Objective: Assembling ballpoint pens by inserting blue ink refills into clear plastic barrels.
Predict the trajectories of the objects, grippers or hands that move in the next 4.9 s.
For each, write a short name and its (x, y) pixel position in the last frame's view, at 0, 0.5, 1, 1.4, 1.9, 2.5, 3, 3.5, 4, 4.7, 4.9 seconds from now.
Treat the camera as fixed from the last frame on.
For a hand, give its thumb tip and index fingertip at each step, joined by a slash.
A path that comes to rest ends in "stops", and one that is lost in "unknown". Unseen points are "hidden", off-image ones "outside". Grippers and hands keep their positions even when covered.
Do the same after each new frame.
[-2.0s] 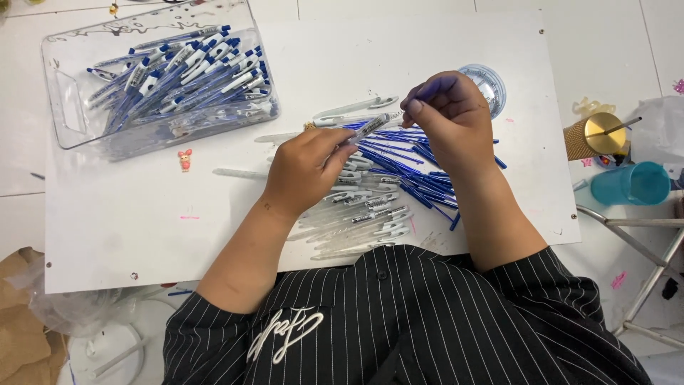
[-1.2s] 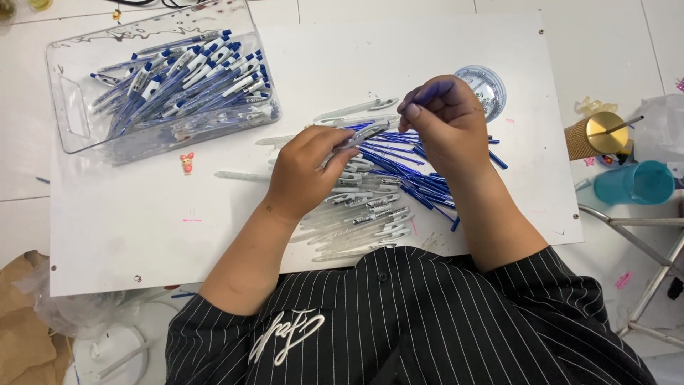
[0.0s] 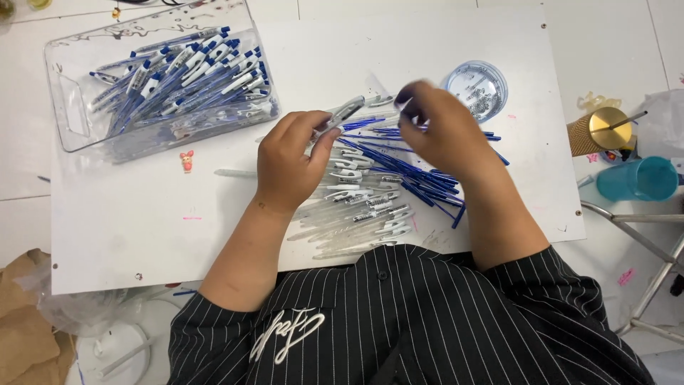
clear pen barrel with white clip: (338, 117) (347, 127) (357, 133) (350, 122) (358, 129) (359, 128) (363, 132) (362, 134) (359, 131) (356, 125) (299, 93)
thin blue ink refill: (391, 101) (449, 91) (428, 102) hidden hidden hidden hidden hidden hidden hidden hidden
left hand: (335, 129)/(329, 117) (345, 140)/(342, 122) (351, 145)/(350, 130) (343, 137)/(339, 125) (345, 142)/(343, 130) (347, 139)/(348, 125) (345, 139)/(350, 131) (348, 141)/(351, 131) (342, 139)/(345, 129) (339, 136)/(341, 123) (286, 95)/(282, 83)
right hand: (401, 124)/(400, 102) (470, 89)/(453, 87) (446, 98)/(425, 94) (434, 137)/(433, 126) (430, 149)/(432, 133) (405, 123)/(397, 114) (393, 124)/(384, 103) (386, 128)/(376, 101) (395, 127)/(390, 118) (392, 114)/(379, 116) (402, 104)/(399, 83)

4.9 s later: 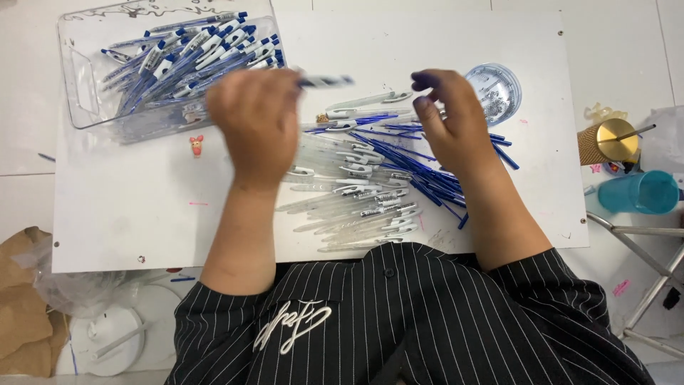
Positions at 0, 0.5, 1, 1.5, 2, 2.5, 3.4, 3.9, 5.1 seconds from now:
clear pen barrel with white clip: hidden hidden hidden (356, 121) (373, 121) (362, 111) (362, 108) (371, 119) (362, 110)
left hand: (301, 82)/(299, 70) (270, 88)/(272, 64) (309, 132)/(318, 124) (339, 126)/(342, 119) (352, 126)/(355, 120) (343, 119)/(344, 112) (341, 121)/(344, 111) (353, 128)/(355, 120) (342, 120)/(341, 112)
right hand: (419, 99)/(416, 78) (443, 86)/(450, 67) (479, 90)/(486, 80) (462, 70)/(466, 62) (407, 115)/(409, 104) (396, 154)/(395, 136) (439, 118)/(433, 97) (422, 114)/(405, 104) (464, 133)/(458, 115)

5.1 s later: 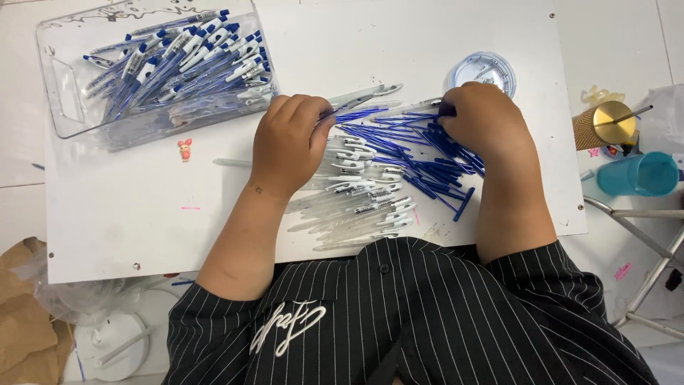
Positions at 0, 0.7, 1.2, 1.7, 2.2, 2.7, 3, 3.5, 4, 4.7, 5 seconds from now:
clear pen barrel with white clip: (348, 106) (358, 107) (360, 112) (356, 106) (359, 112) (366, 119) (363, 110) hidden hidden hidden hidden
left hand: (329, 116)/(328, 109) (340, 121)/(344, 108) (334, 124)/(343, 120) (332, 116)/(335, 113) (337, 122)/(338, 126) (318, 112)/(325, 113) (268, 88)/(279, 75) (225, 78)/(234, 49) (315, 136)/(320, 131) stops
right hand: (455, 125)/(450, 107) (412, 105)/(406, 96) (401, 110)/(401, 98) (412, 87)/(404, 85) (392, 105)/(385, 100) (401, 93)/(395, 104) (418, 80)/(412, 82) (434, 61)/(433, 45) (493, 66)/(492, 62) (485, 76)/(487, 68) (492, 63)/(489, 60)

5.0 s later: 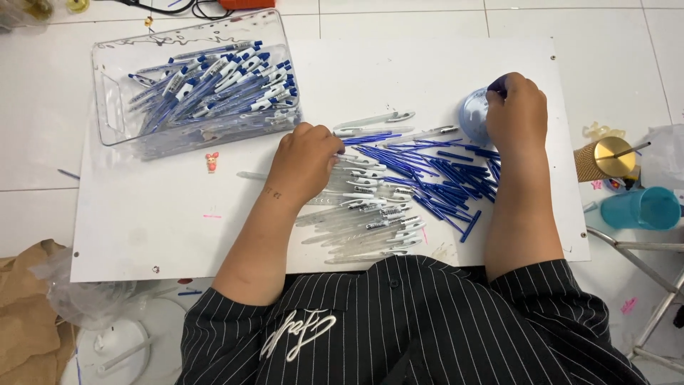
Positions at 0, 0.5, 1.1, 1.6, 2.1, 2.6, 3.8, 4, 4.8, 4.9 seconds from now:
clear pen barrel with white clip: hidden (356, 140) (358, 143) (356, 139) (361, 130) (371, 135) (357, 120) (349, 119) (373, 136) (373, 140)
thin blue ink refill: hidden hidden hidden hidden hidden hidden hidden (398, 119) (442, 114) (414, 131)
left hand: (331, 158)/(340, 152) (333, 146)/(342, 138) (335, 144)/(341, 135) (335, 145)/(340, 134) (338, 144)/(345, 132) (341, 140)/(358, 134) (331, 134)/(343, 125) (342, 132)/(339, 114) (357, 145)/(362, 132) (359, 146)/(364, 133)
right hand: (497, 96)/(494, 94) (492, 101)/(489, 88) (478, 118)/(488, 106) (486, 115)/(493, 106) (467, 96)/(458, 89) (408, 134)/(402, 124) (394, 154)/(396, 141) (413, 138)/(408, 118) (429, 121)/(411, 113) (418, 126)/(403, 117)

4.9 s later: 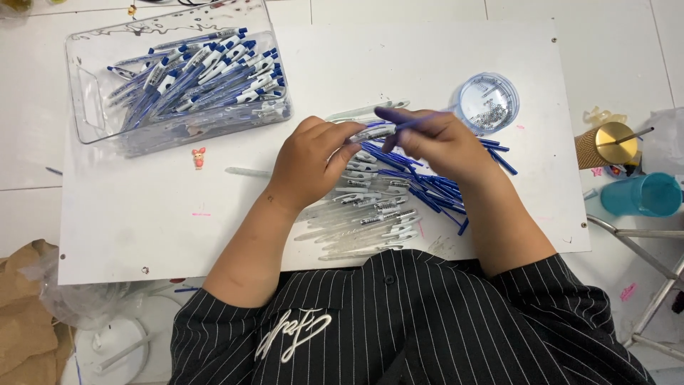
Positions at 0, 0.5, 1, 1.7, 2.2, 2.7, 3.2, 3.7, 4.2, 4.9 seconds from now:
clear pen barrel with white clip: (369, 133) (355, 120) (365, 124) (365, 130) (367, 132) (368, 130) (367, 131) (291, 82) hidden hidden
blue pen plunger: hidden hidden (404, 120) (428, 103) (418, 112) (396, 125) hidden hidden hidden hidden
left hand: (355, 139)/(360, 126) (350, 135)/(354, 121) (351, 138)/(354, 122) (353, 140)/(356, 123) (354, 143)/(358, 126) (350, 141)/(357, 126) (348, 142)/(354, 133) (260, 96)/(269, 72) (333, 152)/(338, 140) (328, 139)/(336, 137)
right hand: (416, 117)/(400, 107) (432, 109)/(425, 96) (410, 124)/(405, 115) (430, 104)/(427, 99) (419, 116)/(419, 104) (399, 120)/(380, 116) (397, 126)/(392, 122) (410, 106)/(411, 83) (458, 83)/(458, 78) (478, 114)/(471, 99)

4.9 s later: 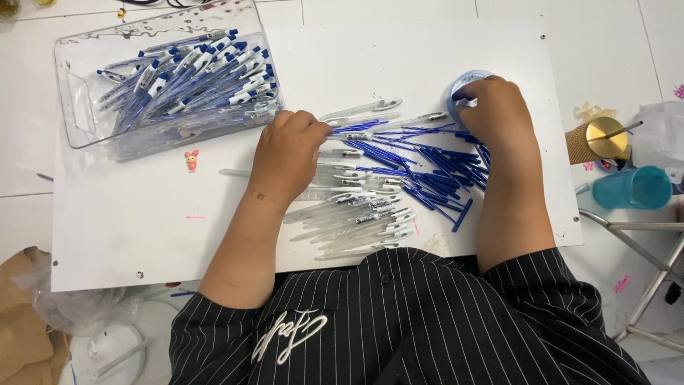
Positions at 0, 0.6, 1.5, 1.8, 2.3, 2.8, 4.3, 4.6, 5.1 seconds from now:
clear pen barrel with white clip: (351, 136) (350, 132) (361, 127) (358, 124) (350, 114) (341, 101) (354, 118) (356, 121) (359, 124)
left hand: (318, 138)/(327, 136) (318, 136)/(327, 132) (333, 131)/(341, 127) (333, 130)/(341, 125) (323, 127)/(328, 121) (318, 119)/(324, 110) (328, 129)/(332, 122) (331, 132)/(333, 124) (336, 136)/(337, 126)
right hand: (469, 111)/(461, 96) (467, 114)/(461, 100) (394, 122)/(398, 110) (386, 123)/(390, 109) (381, 156)/(376, 145) (403, 118)/(391, 94) (435, 144)/(429, 127) (446, 156)/(439, 139) (432, 155)/(430, 134)

